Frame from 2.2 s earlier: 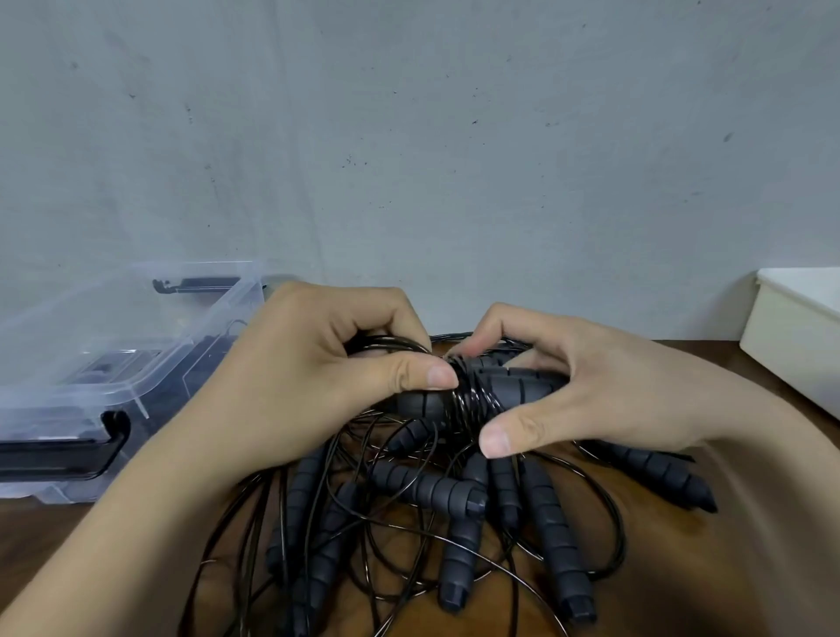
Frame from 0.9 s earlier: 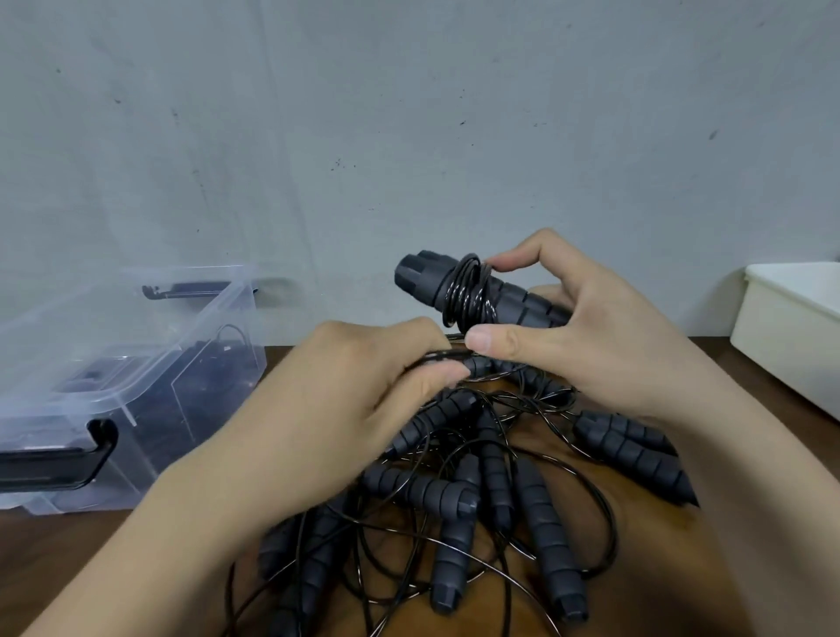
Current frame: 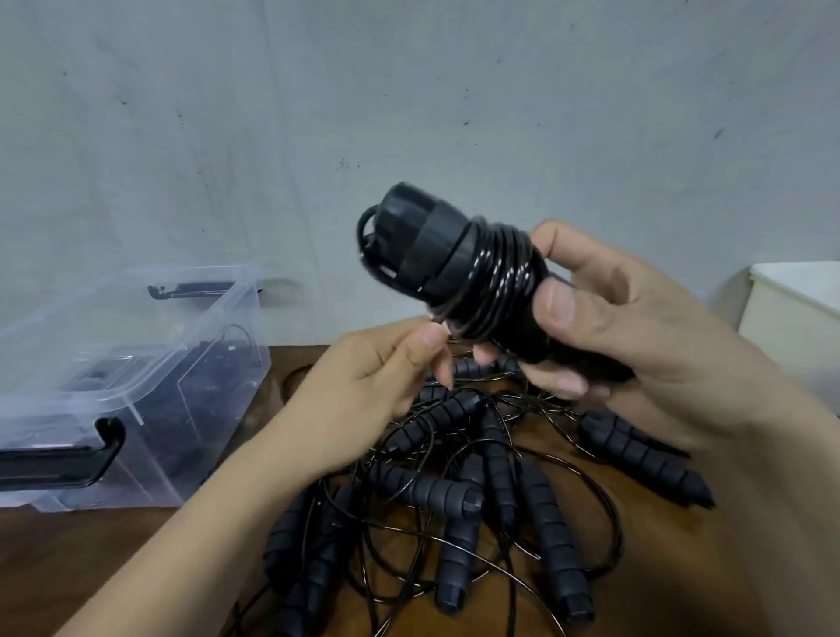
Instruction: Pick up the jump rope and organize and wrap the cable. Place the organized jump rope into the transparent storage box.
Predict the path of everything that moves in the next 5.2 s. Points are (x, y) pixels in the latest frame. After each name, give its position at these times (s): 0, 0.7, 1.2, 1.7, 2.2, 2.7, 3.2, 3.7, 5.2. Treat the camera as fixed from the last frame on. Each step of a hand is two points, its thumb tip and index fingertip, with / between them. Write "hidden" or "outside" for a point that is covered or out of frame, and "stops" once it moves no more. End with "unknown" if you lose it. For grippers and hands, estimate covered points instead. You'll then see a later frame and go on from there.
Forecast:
black jump rope with foam handles: (483, 278) (452, 378) (460, 373) (441, 292) (435, 297) (424, 308) (220, 253) (118, 234) (91, 394)
left hand: (441, 333)/(439, 390) (435, 386)/(406, 382) unknown
right hand: (531, 306)/(501, 288) (446, 428)/(436, 353) (506, 415)/(433, 341) (519, 301)/(470, 263) (431, 364)/(451, 265) (393, 378)/(438, 269) (291, 342)/(294, 227) (182, 293)/(180, 273) (174, 319)/(179, 341)

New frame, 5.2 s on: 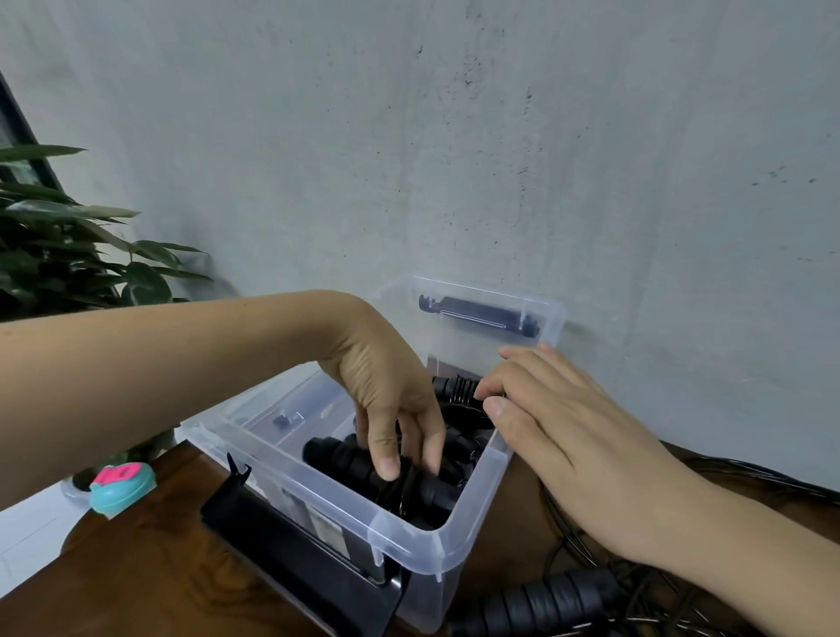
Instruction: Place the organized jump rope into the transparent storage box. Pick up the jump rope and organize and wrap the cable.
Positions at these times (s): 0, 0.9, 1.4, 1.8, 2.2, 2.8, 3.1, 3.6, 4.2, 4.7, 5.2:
left hand: (383, 474)/(422, 468) (439, 437)/(439, 428) (501, 357)/(503, 348) outside (663, 586)/(705, 575) outside/(635, 595) outside/(630, 595) outside unknown
right hand: (497, 402)/(480, 416) (503, 395)/(482, 414) (544, 406)/(510, 362) outside outside outside outside outside outside unknown

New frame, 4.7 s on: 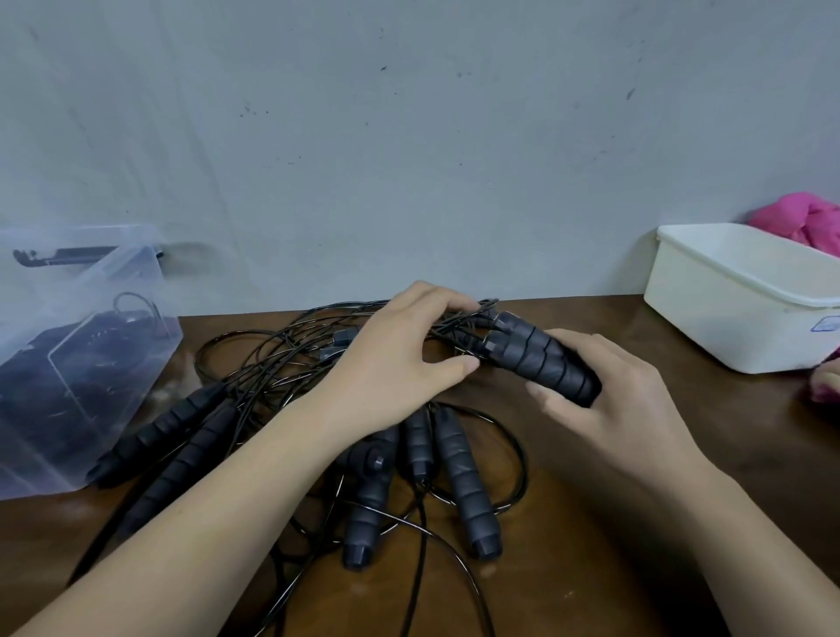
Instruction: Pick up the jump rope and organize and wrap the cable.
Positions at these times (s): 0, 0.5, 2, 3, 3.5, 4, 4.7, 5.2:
black jump rope with foam handles: (538, 359) (518, 239) (494, 179) (453, 195) (451, 213) (393, 240) (506, 163) (415, 232)
left hand: (470, 358)/(480, 306) (417, 293)/(417, 314) (414, 320)/(429, 326) (392, 322)/(416, 298) (358, 248)/(369, 257) (339, 218)/(353, 226) (401, 318)/(405, 310) (348, 248)/(361, 250)
right hand: (536, 392)/(542, 340) (517, 285)/(512, 234) (441, 212)/(444, 213) (415, 250)/(425, 248) (406, 267)/(423, 253) (364, 300)/(377, 284) (438, 219)/(459, 207) (374, 281)/(387, 275)

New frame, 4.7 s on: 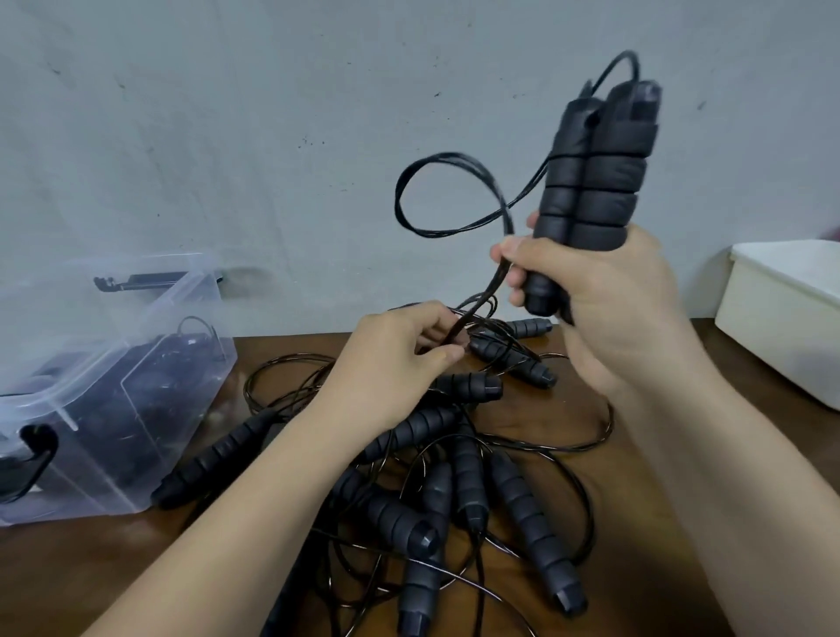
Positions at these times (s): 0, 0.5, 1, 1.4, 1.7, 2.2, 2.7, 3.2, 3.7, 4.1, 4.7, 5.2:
black jump rope with foam handles: (593, 194) (487, 269) (474, 267) (488, 273) (512, 247) (597, 185) (522, 237) (476, 287) (452, 274) (501, 253) (560, 204) (443, 280)
left hand: (459, 351)/(464, 343) (407, 279)/(421, 281) (409, 262)/(423, 260) (425, 275)/(437, 263) (444, 352)/(458, 293) (462, 375)/(449, 356) (450, 339)/(438, 364) (411, 287)/(418, 303) (408, 250)/(421, 265) (442, 321)/(423, 278) (462, 334)/(456, 359) (390, 253)/(402, 289)
right hand: (506, 251)/(530, 238) (435, 315)/(448, 307) (417, 317)/(443, 281) (431, 312)/(444, 284) (460, 297)/(477, 288) (513, 245)/(535, 228) (454, 286)/(476, 271) (443, 339)/(452, 324) (405, 331)/(421, 316) (447, 300)/(456, 301) (480, 251)/(496, 238) (402, 344)/(410, 318)

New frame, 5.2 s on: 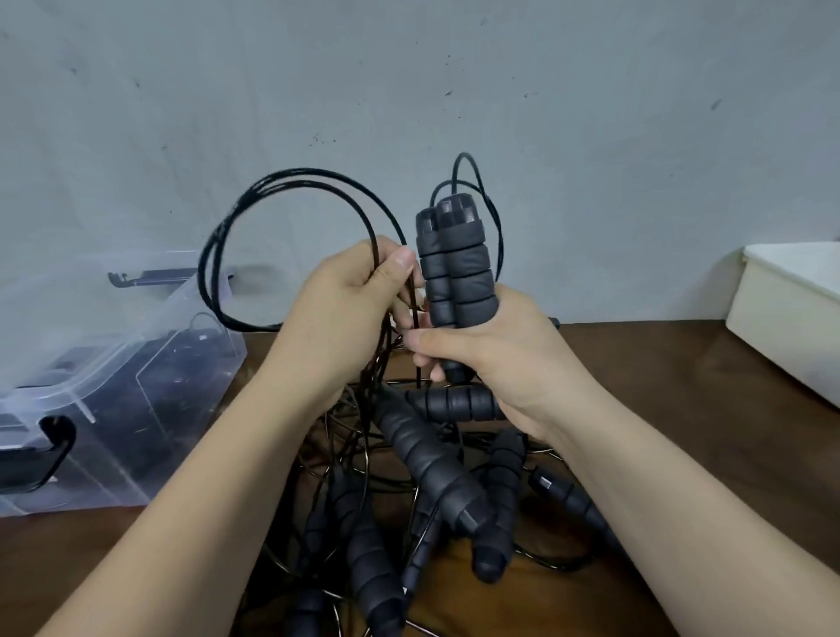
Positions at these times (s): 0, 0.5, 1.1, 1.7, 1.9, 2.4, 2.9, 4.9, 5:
black jump rope with foam handles: (455, 278) (464, 275) (542, 213) (450, 289) (462, 269) (474, 267) (558, 199) (613, 184) (653, 163)
left hand: (403, 251)/(414, 287) (422, 241)/(411, 261) (457, 329)/(460, 349) (336, 199)/(358, 214) (374, 215)/(400, 232) (424, 231)/(430, 225) (456, 380)/(437, 350) (481, 437)/(466, 439) (480, 451)/(479, 452)
right hand: (414, 341)/(421, 316) (415, 329)/(420, 318) (474, 273)/(483, 265) (418, 352)/(432, 338) (409, 332)/(444, 318) (433, 313)/(446, 310) (498, 264)/(512, 265) (549, 238)/(564, 240) (580, 218)/(592, 217)

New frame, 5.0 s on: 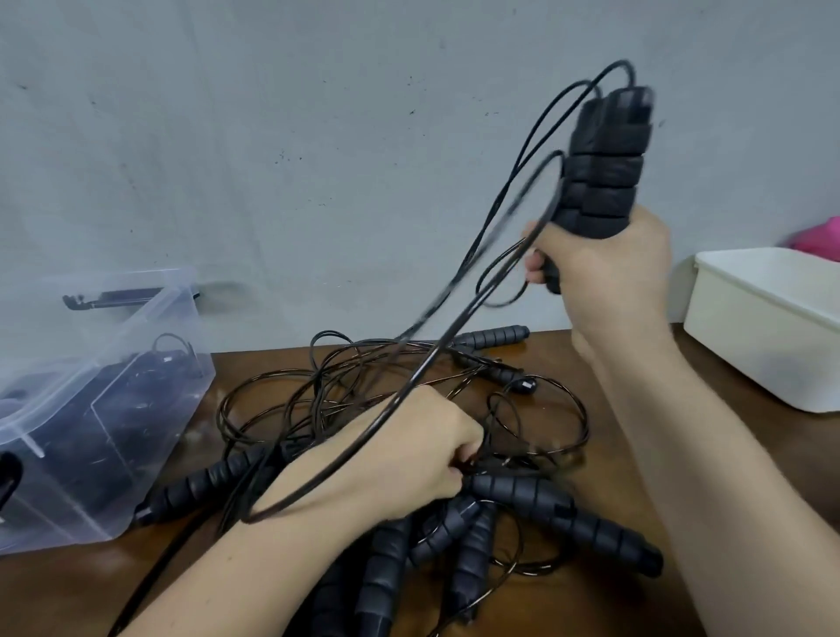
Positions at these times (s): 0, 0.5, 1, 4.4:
black jump rope with foam handles: (600, 181) (498, 245) (463, 285) (417, 357)
left hand: (449, 464)/(448, 466) (462, 364)/(410, 423) (355, 269)/(341, 198) (393, 359)/(382, 356)
right hand: (536, 233)/(548, 232) (479, 303)/(492, 292) (458, 354)/(475, 342) (417, 376)/(388, 344)

